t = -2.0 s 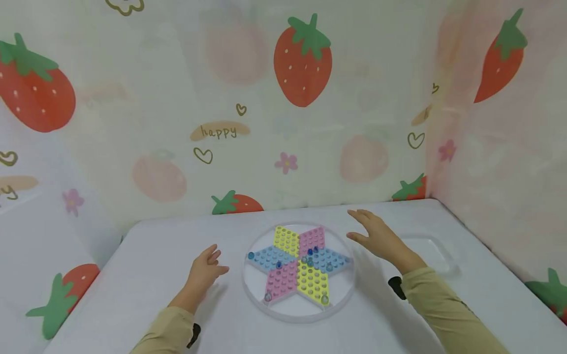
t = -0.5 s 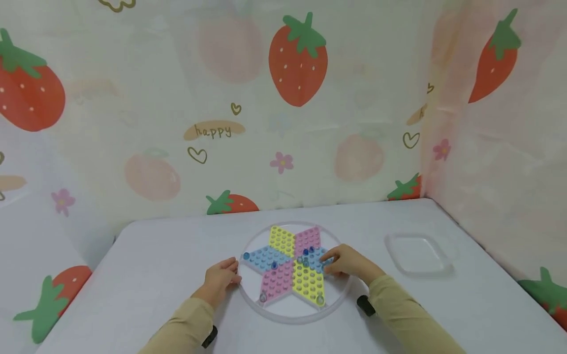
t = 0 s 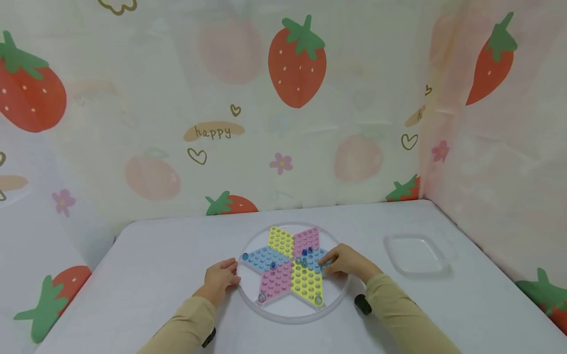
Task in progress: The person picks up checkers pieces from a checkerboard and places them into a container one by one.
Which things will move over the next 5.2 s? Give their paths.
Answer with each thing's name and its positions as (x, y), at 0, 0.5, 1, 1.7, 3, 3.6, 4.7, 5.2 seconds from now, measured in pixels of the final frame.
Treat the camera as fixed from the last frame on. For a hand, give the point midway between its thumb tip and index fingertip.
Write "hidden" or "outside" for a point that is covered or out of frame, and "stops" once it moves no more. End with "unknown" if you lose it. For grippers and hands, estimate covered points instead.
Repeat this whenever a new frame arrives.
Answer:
clear glass marble: (322, 267) (323, 267) (323, 266) (329, 261) (367, 241) (383, 238) (401, 236) (403, 236)
right hand: (316, 263) (316, 262) (317, 261) (321, 256) (355, 238) (369, 233) (386, 233) (387, 234)

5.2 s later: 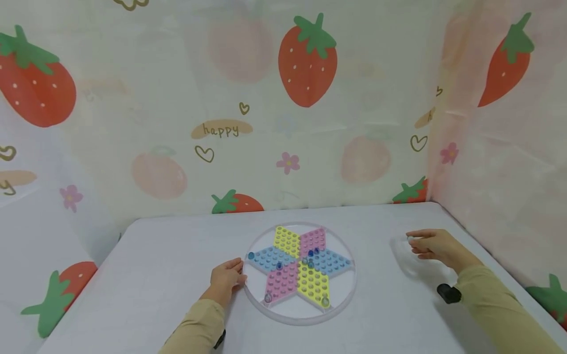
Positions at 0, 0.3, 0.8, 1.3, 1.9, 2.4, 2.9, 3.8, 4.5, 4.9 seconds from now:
clear glass marble: (411, 239) (407, 242) (406, 245) hidden hidden hidden (407, 258) stops
right hand: (394, 236) (392, 239) (391, 242) (388, 230) (376, 237) (358, 249) (344, 259) (324, 281) (319, 290) (317, 293)

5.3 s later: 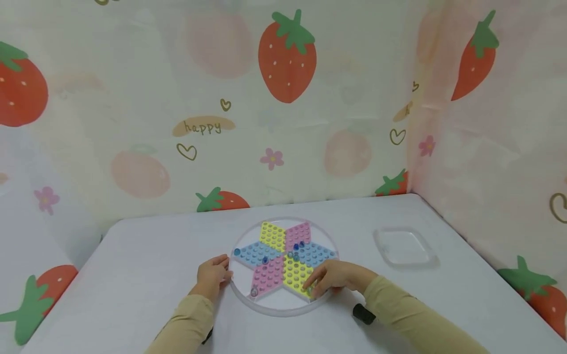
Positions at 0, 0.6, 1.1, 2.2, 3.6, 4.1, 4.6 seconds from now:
clear greenish glass marble: (310, 291) (318, 282) (331, 269) (365, 255) (393, 232) (394, 231) (389, 236)
right hand: (303, 283) (312, 276) (322, 264) (353, 250) (377, 228) (379, 227) (375, 232)

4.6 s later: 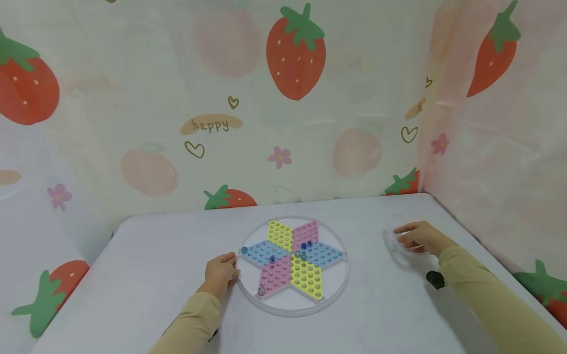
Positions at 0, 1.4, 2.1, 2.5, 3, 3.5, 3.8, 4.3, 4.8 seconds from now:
clear greenish glass marble: (399, 237) hidden hidden hidden (404, 260) stops
right hand: (385, 233) (384, 229) (361, 236) (342, 239) (327, 240) (318, 244) (311, 245) (301, 250) (299, 252)

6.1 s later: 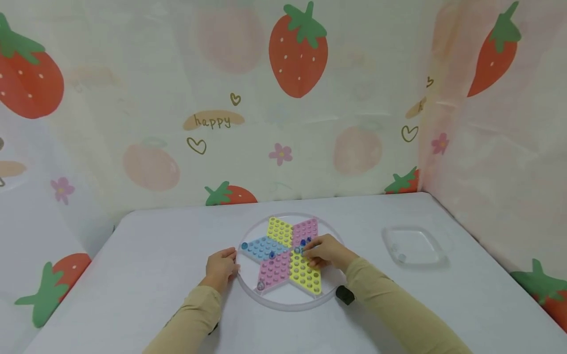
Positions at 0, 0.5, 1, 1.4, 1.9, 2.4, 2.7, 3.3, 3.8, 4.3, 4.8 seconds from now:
light blue glass marble: (303, 252) (313, 247) (325, 241) (341, 237) (368, 232) (387, 223) (395, 219) (400, 219) (403, 218) (399, 223) (395, 231)
right hand: (299, 248) (307, 244) (320, 238) (334, 235) (358, 228) (375, 221) (383, 216) (386, 216) (388, 217) (384, 222) (380, 229)

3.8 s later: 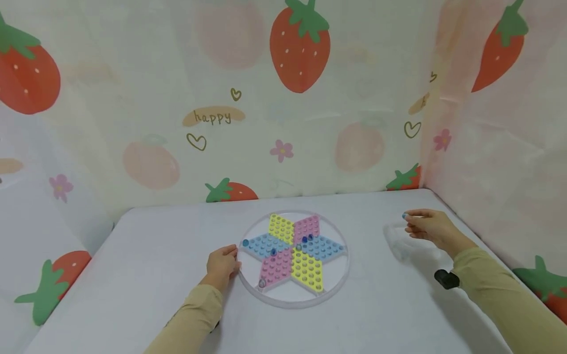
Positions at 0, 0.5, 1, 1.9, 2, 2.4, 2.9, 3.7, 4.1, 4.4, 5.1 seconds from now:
light blue glass marble: (405, 215) (401, 221) (397, 229) hidden hidden hidden hidden hidden hidden hidden hidden
right hand: (390, 214) (386, 219) (382, 226) (384, 207) (382, 207) (369, 212) (344, 215) (315, 224) (309, 228) (307, 232) (306, 232)

